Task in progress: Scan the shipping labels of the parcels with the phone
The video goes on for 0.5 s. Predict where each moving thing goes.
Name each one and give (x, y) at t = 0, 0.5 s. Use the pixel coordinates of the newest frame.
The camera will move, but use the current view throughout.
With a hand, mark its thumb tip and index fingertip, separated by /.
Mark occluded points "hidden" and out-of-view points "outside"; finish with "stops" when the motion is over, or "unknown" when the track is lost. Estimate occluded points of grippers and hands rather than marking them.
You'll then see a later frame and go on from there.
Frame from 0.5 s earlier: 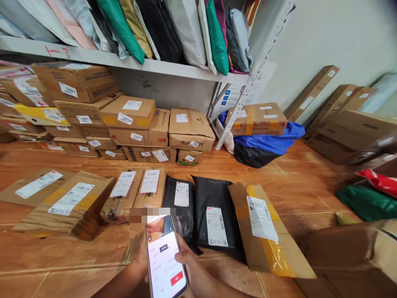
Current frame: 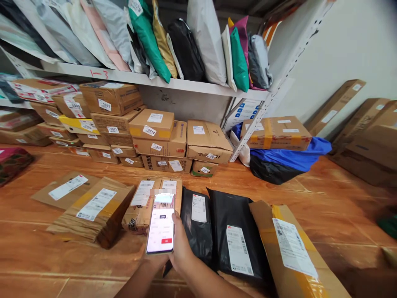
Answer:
smartphone with lit screen: (161, 222) (166, 205)
right hand: (171, 213)/(165, 209) (175, 195)/(166, 196)

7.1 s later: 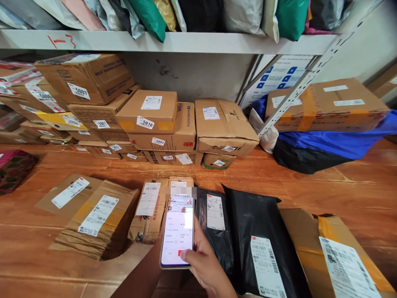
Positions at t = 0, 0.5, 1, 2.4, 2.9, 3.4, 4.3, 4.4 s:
smartphone with lit screen: (177, 231) (177, 230) (178, 230) (180, 231) (180, 229) (205, 221) (213, 219) (213, 220)
right hand: (181, 259)/(181, 212) (179, 255)/(183, 210) (172, 257)/(181, 212) (185, 225)/(185, 213) (184, 257)/(187, 211) (204, 239)/(211, 205) (214, 235)/(220, 204) (214, 236)/(220, 204)

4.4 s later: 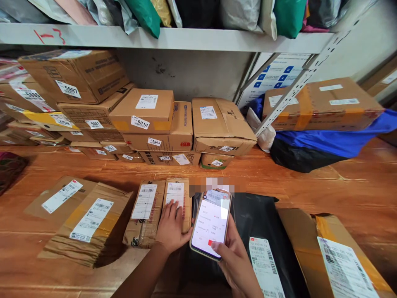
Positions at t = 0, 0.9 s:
smartphone with lit screen: (211, 223) (216, 211)
right hand: (211, 240)/(218, 206) (217, 225)/(222, 198)

